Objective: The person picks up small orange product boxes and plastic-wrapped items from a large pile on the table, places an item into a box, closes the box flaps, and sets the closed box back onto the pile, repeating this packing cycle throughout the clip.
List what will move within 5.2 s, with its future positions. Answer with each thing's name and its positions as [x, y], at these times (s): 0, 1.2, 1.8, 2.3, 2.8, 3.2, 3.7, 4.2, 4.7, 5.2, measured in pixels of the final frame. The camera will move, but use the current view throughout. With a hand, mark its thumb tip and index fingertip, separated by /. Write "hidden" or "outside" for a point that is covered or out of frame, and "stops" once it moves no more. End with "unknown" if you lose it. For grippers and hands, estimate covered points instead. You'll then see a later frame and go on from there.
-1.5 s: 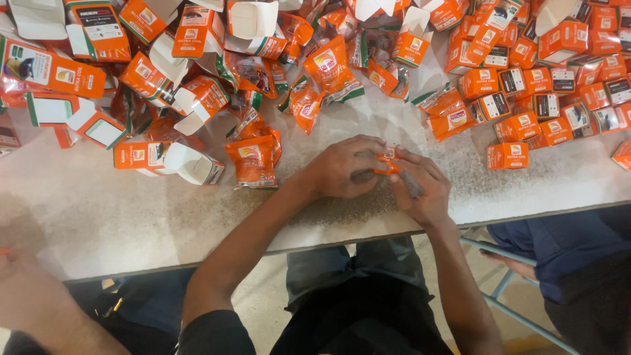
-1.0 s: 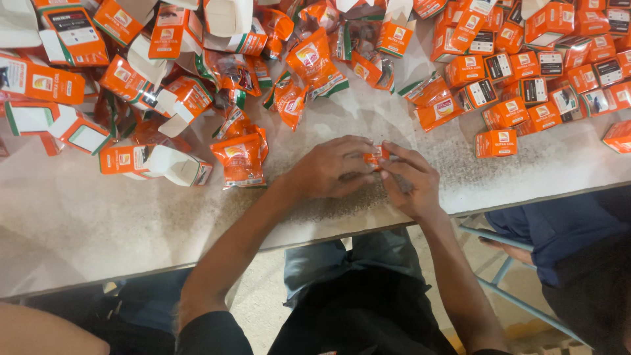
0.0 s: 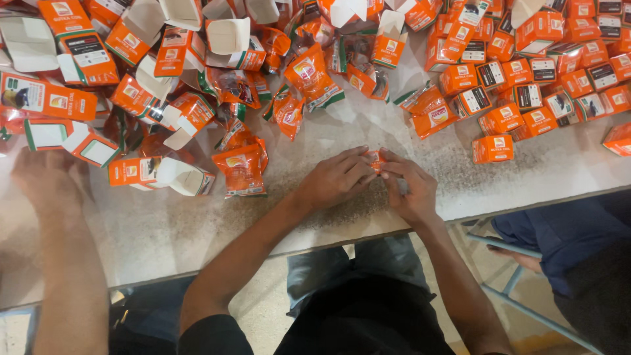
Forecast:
small orange product box: [376, 162] [476, 129] stops
small orange product box: [184, 177] [178, 180] [363, 184] [369, 187] [369, 181] [369, 184] [370, 185] [371, 171] [378, 171] [372, 183]
orange plastic-wrapped item: [241, 170] [238, 146] [403, 191] [375, 187] [370, 188] [371, 184] [372, 179] [372, 175] hidden hidden
left hand: [371, 179]/[370, 169] [212, 183]/[199, 183] [361, 209]/[370, 154] [371, 204]/[388, 155] [370, 202]/[385, 146] [374, 202]/[385, 155] [373, 201]/[381, 159] [364, 190]/[361, 159] [359, 193]/[371, 174] [365, 200]/[369, 183]
right hand: [386, 171]/[385, 164] [254, 193]/[234, 169] [400, 204]/[403, 193] [380, 187]/[382, 176] [386, 200]/[375, 171] [382, 193]/[375, 175] [377, 193]/[376, 173] [369, 193]/[388, 162] [374, 191]/[374, 172] [383, 194]/[385, 182]

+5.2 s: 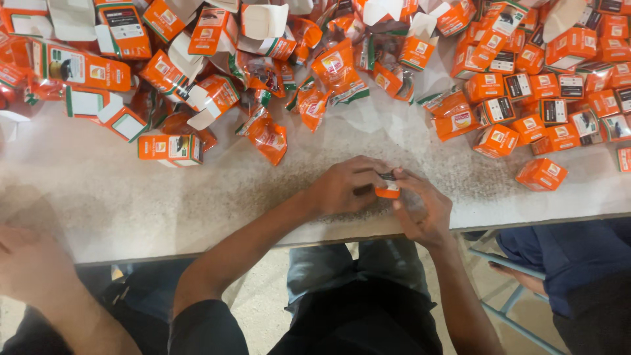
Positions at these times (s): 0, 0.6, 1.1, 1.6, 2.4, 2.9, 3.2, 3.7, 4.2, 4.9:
small orange product box: [387, 184] [383, 186] [393, 180] [473, 161] stops
orange plastic-wrapped item: [311, 105] [311, 105] [311, 105] [371, 191] [434, 203] [393, 172] [393, 179] [384, 182] [384, 179] hidden
small orange product box: [267, 31] [267, 31] [267, 31] [267, 31] [384, 159] [386, 179] [391, 179] [389, 174] [389, 169] [388, 166]
left hand: [378, 200]/[385, 183] [377, 203]/[381, 190] [357, 174]/[368, 152] [354, 188]/[364, 163] [379, 186]/[386, 162] [389, 198]/[400, 144] [386, 203]/[403, 158] [385, 205]/[398, 152] [384, 196]/[396, 148] [379, 187]/[388, 163]
right hand: [397, 197]/[400, 184] [393, 194]/[394, 186] [399, 191]/[405, 185] [373, 200]/[377, 172] [435, 199]/[422, 204] [395, 180]/[408, 166] [394, 188]/[404, 182] [381, 201]/[390, 174] [375, 205]/[390, 165] [386, 190]/[391, 167]

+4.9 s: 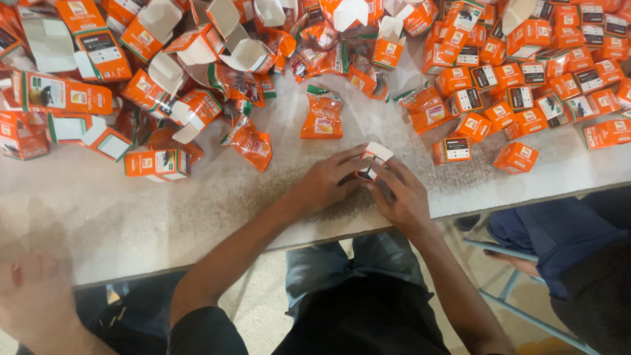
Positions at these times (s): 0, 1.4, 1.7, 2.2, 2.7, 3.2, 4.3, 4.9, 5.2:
orange plastic-wrapped item: [321, 113] [321, 113] [321, 113] [365, 186] [376, 194] [375, 191] [385, 175] [321, 108] [320, 111]
small orange product box: [371, 163] [370, 179] [388, 169] [440, 143] stops
small orange product box: hidden hidden hidden hidden hidden [354, 169] [336, 127] [309, 100] [316, 109]
left hand: [364, 184]/[371, 160] [359, 204]/[366, 188] [341, 165]/[347, 137] [335, 163]/[330, 147] [287, 83]/[288, 64] [335, 185]/[359, 166] [353, 153]/[344, 115] [320, 123]/[307, 75] [323, 132]/[319, 83]
right hand: [371, 186]/[374, 164] [372, 199]/[371, 187] [382, 185]/[388, 175] [367, 202]/[362, 185] [361, 198]/[368, 185] [364, 192]/[368, 158] [377, 163]/[367, 155] [318, 118]/[324, 88] [319, 114]/[326, 95]

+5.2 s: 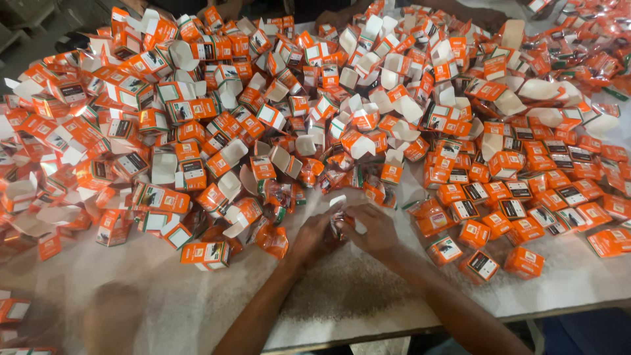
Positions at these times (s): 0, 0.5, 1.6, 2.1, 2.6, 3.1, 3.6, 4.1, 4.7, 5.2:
small orange product box: [337, 221] [335, 221] [338, 221] [331, 217] [331, 229] [333, 231] [333, 230] [332, 230] [403, 198] [402, 199]
left hand: [343, 241]/[340, 201] [340, 244]/[335, 202] [341, 238]/[323, 213] [334, 240]/[326, 220] [332, 239]/[322, 233] [332, 242]/[334, 229] [331, 248]/[328, 239] [330, 250]/[333, 237] [333, 244]/[334, 230] [354, 156]/[362, 142]
right hand: [339, 225]/[345, 210] [338, 228]/[346, 210] [336, 245]/[346, 217] [338, 240]/[336, 217] [342, 240]/[342, 232] [340, 237]/[336, 227] [341, 241]/[339, 234] [342, 246]/[339, 238] [404, 212]/[403, 199] [386, 175]/[404, 148]

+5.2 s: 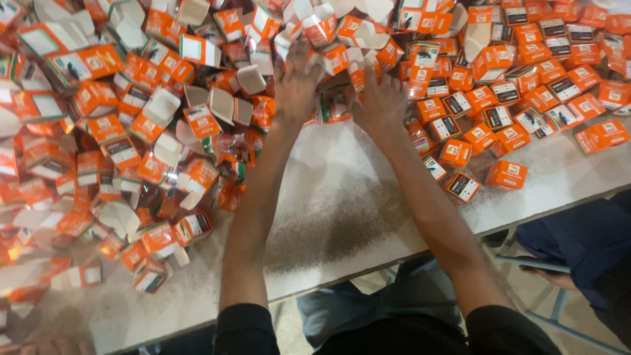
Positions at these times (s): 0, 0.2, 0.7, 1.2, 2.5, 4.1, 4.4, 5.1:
small orange product box: hidden hidden [315, 173] [313, 160] [312, 164] [321, 163] stops
orange plastic-wrapped item: hidden hidden [365, 149] [336, 208] [319, 165] [323, 171] [322, 170] hidden
left hand: [313, 76]/[319, 56] [306, 64]/[306, 56] [329, 181]/[319, 166] [324, 176]/[314, 144] [326, 191]/[308, 140] unknown
right hand: [354, 94]/[371, 56] [365, 102]/[377, 54] [376, 137]/[377, 133] [334, 212]/[325, 193] [317, 184]/[322, 155] [321, 186]/[318, 166] [321, 186]/[318, 167] [323, 200]/[318, 181]

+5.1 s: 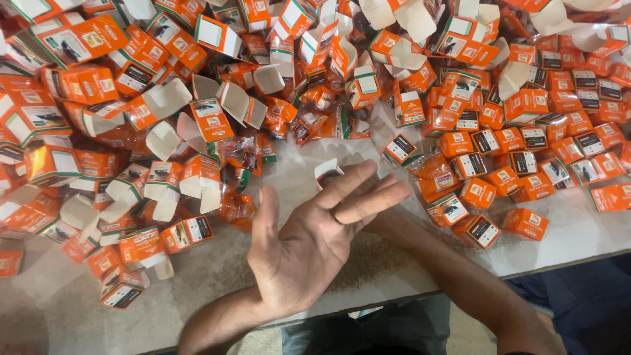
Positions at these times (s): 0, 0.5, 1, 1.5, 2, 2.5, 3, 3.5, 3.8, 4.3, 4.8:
small orange product box: [329, 175] [325, 168] [329, 169] [332, 170] [327, 161] [319, 164] [319, 162] [323, 176] stops
left hand: [258, 190]/[372, 174] [290, 170]/[384, 160] [275, 171]/[364, 155] [326, 184]/[316, 165] [324, 184]/[318, 154] [313, 182]/[322, 165] [317, 187]/[322, 169] [322, 191]/[318, 185] [320, 186]/[320, 177] [319, 195]/[319, 184] [322, 194]/[322, 181]
right hand: [327, 219]/[323, 198] [323, 210]/[318, 187] [321, 202]/[318, 179] [326, 194]/[338, 161] [328, 186]/[334, 158] [325, 185]/[323, 161] [327, 184]/[322, 170] [332, 191]/[326, 172] [329, 182]/[326, 172] [334, 190]/[325, 180] [334, 193]/[326, 182]

